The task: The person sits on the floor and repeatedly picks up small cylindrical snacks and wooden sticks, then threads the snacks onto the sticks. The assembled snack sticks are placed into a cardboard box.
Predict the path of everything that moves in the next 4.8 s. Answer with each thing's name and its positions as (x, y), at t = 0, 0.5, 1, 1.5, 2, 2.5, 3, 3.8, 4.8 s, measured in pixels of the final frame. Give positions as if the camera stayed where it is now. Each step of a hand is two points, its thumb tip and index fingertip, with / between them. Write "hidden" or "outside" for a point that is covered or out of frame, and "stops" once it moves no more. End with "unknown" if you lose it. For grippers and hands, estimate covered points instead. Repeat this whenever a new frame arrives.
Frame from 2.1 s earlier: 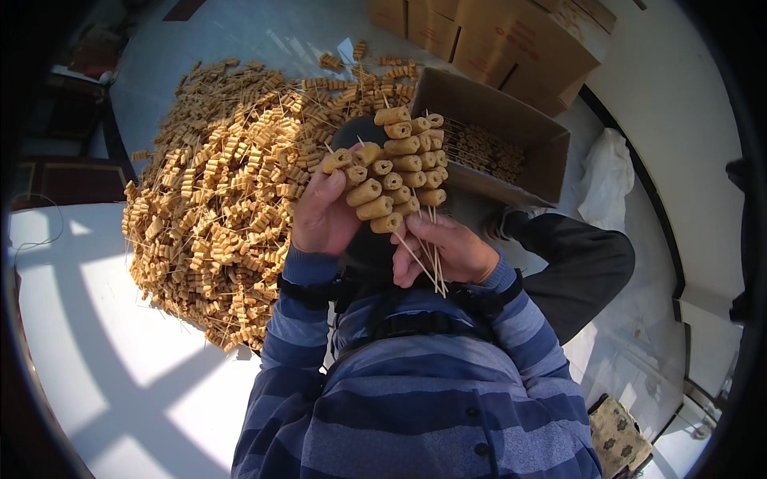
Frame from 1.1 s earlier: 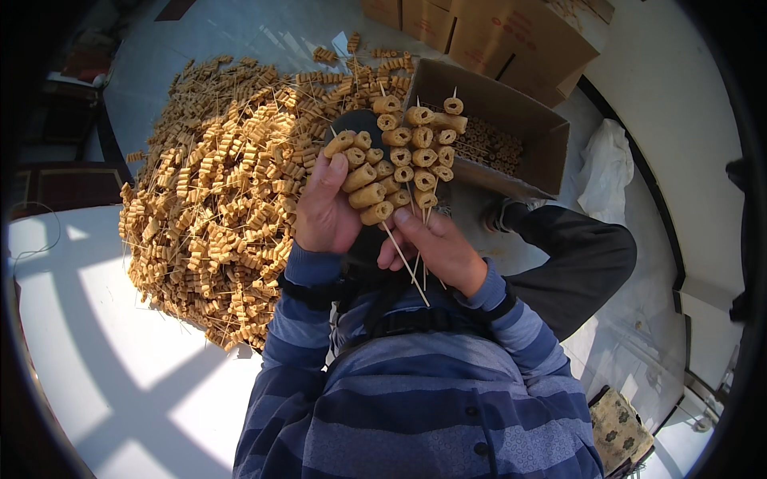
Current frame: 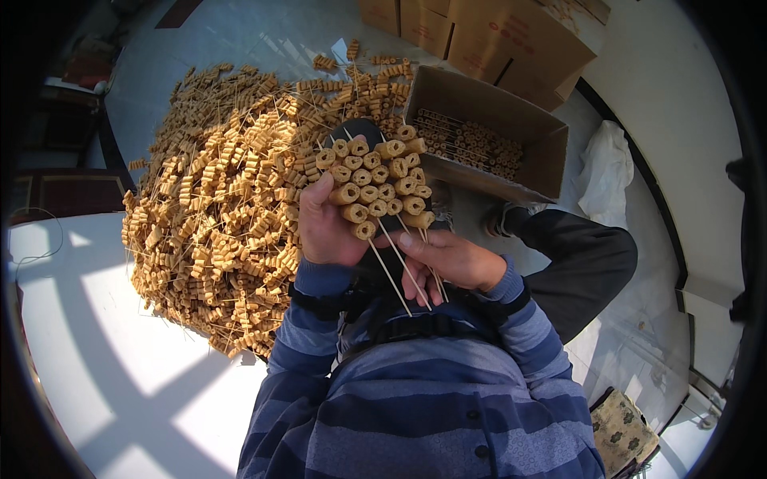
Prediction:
bunch of snack skewers: (378, 183) (382, 180) (383, 188) (368, 192) (369, 194) (362, 198) (365, 208) (376, 207) (376, 209)
left hand: (321, 173)/(364, 144) (328, 178)/(371, 147) (333, 183)/(382, 149) (314, 183)/(355, 152) (310, 189)/(358, 156) (296, 190)/(354, 144) (313, 190)/(382, 156) (329, 199)/(384, 156) (338, 196)/(389, 150)
right hand: (403, 235)/(380, 247) (413, 212)/(407, 222) (414, 223)/(407, 234) (416, 224)/(404, 227) (428, 218)/(432, 216) (417, 234)/(399, 247) (398, 254)/(389, 268) (412, 173)/(419, 178) (407, 182)/(422, 178)

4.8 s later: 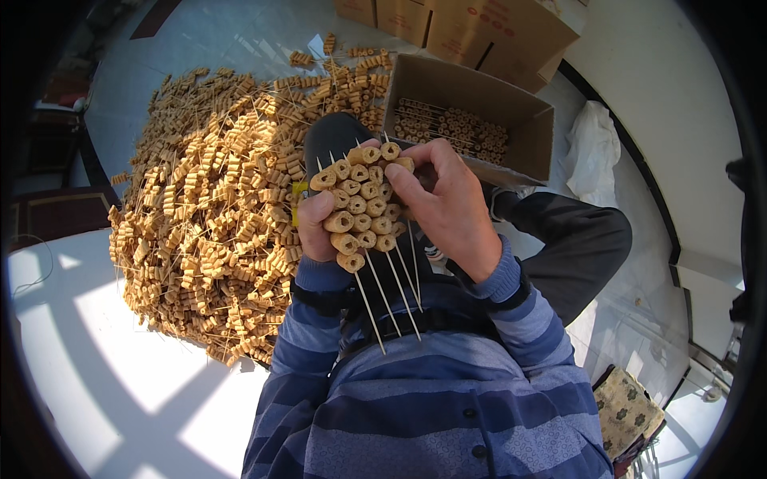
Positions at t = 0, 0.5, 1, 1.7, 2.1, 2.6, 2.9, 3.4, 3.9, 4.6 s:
bunch of snack skewers: (363, 204) (362, 205) (364, 206) (359, 207) (360, 195) (368, 168) (374, 158) (426, 83) (443, 95) (419, 110)
left hand: (322, 194)/(372, 142) (318, 195)/(374, 137) (320, 196)/(378, 135) (316, 192)/(369, 152) (314, 182)/(361, 130) (338, 176)/(351, 121) (342, 164)/(356, 120) (411, 75)/(428, 70) (398, 90)/(371, 69) (389, 115)/(388, 99)
right hand: (393, 173)/(408, 169) (395, 180)/(410, 170) (404, 174)/(409, 170) (345, 264)/(372, 146) (356, 251)/(406, 134) (357, 218)/(412, 133) (369, 205)/(409, 136) (425, 113)/(442, 77) (448, 118)/(460, 71) (432, 119)/(424, 94)

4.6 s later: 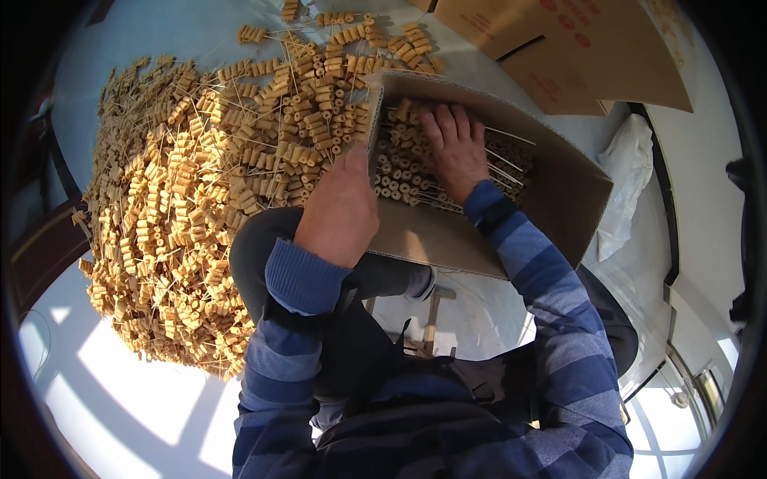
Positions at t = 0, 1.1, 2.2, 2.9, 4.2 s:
bunch of snack skewers: (416, 134) (411, 138) (420, 140) (415, 137) (409, 156)
left hand: (365, 183)/(363, 149) (372, 189)/(367, 159) (371, 185)/(371, 164) (376, 185)/(373, 163) (232, 205)/(211, 192)
right hand: (434, 146)/(425, 112) (422, 163)/(424, 115) (437, 158)/(439, 158) (433, 135)/(431, 146) (507, 280)/(497, 263)

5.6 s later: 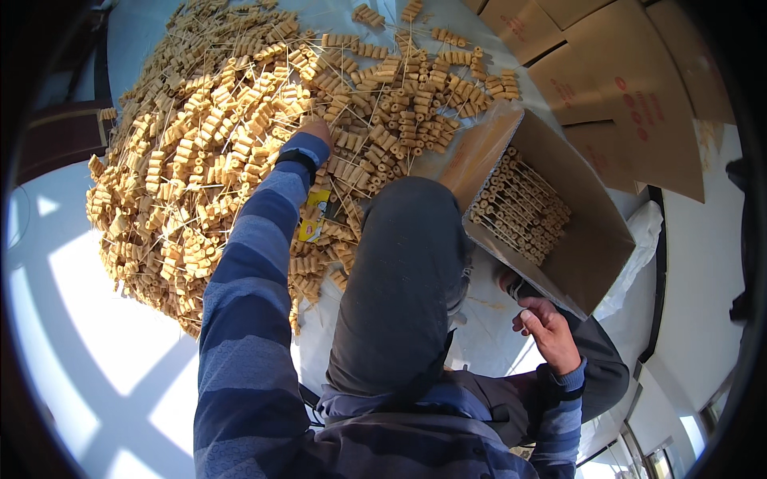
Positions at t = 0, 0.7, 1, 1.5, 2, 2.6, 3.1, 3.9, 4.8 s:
bunch of snack skewers: hidden hidden (308, 140) (215, 208) (424, 424) (385, 455) (412, 430) (470, 344) (518, 340)
single snack skewer: hidden hidden hidden hidden hidden hidden hidden (280, 243) (217, 377)
left hand: (329, 143)/(317, 130) (309, 145)/(304, 142) (304, 149)/(294, 147) (188, 174)/(208, 182) (433, 445)/(433, 423) (427, 417)/(428, 415) (450, 422)/(452, 415) (278, 213)/(282, 221) (192, 384)/(173, 352)
right hand: (526, 313)/(520, 305) (523, 316)/(519, 308) (524, 317)/(519, 309) (513, 347)/(508, 334) (426, 439)/(395, 394) (651, 375)/(637, 353) (458, 434)/(451, 420) (466, 392)/(464, 386) (501, 392)/(479, 385)

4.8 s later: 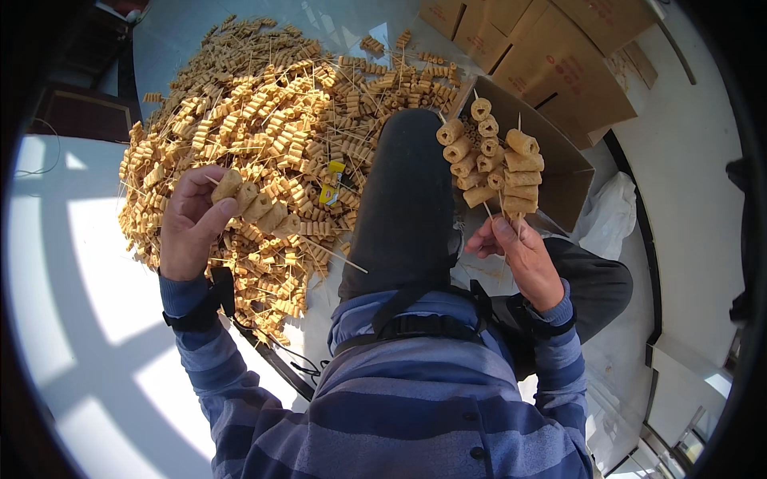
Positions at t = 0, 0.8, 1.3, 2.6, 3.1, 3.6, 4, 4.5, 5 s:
bunch of snack skewers: (494, 165) (492, 204) (464, 207) (481, 205) (466, 201) (466, 199) (467, 206) (476, 206) (509, 180)
single snack skewer: (258, 206) (451, 209) (426, 210) (459, 210) (439, 203) (448, 207) (453, 211) (453, 210) hidden
left hand: (233, 205)/(229, 176) (432, 190)/(432, 159) (411, 178)/(425, 145) (461, 187)/(478, 150) (432, 181)/(473, 169) (444, 188)/(482, 163) (454, 197)/(495, 169) (456, 197)/(490, 168) (505, 188)/(516, 173)
right hand: (499, 220)/(481, 234) (475, 263)/(455, 258) (478, 261)/(449, 274) (489, 242)/(465, 266) (495, 245)/(471, 253) (495, 239)/(503, 241) (476, 252)/(483, 240) (521, 266)/(539, 203) (490, 224)/(534, 179)

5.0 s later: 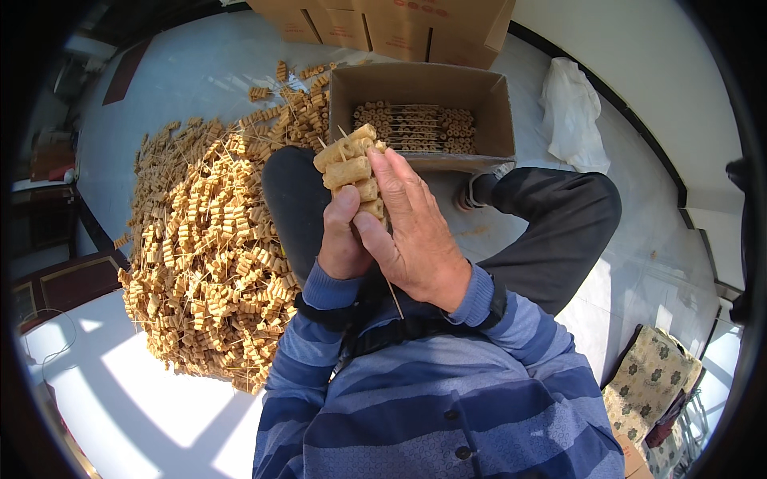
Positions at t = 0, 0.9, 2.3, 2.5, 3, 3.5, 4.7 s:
bunch of snack skewers: (354, 171) (453, 134) (455, 159) (456, 159) (455, 159) (456, 157) hidden
left hand: (341, 188)/(374, 151) (442, 153)/(454, 110) (431, 165)/(456, 138) (437, 160)/(454, 139) (433, 153)/(454, 136) (430, 150)/(454, 140) (188, 269)/(181, 281)
right hand: (358, 225)/(380, 151) (496, 211)/(488, 174) (489, 201)/(487, 177) (489, 199)/(487, 176) (483, 200)/(484, 179) (479, 198)/(479, 181) (413, 211)/(415, 204)

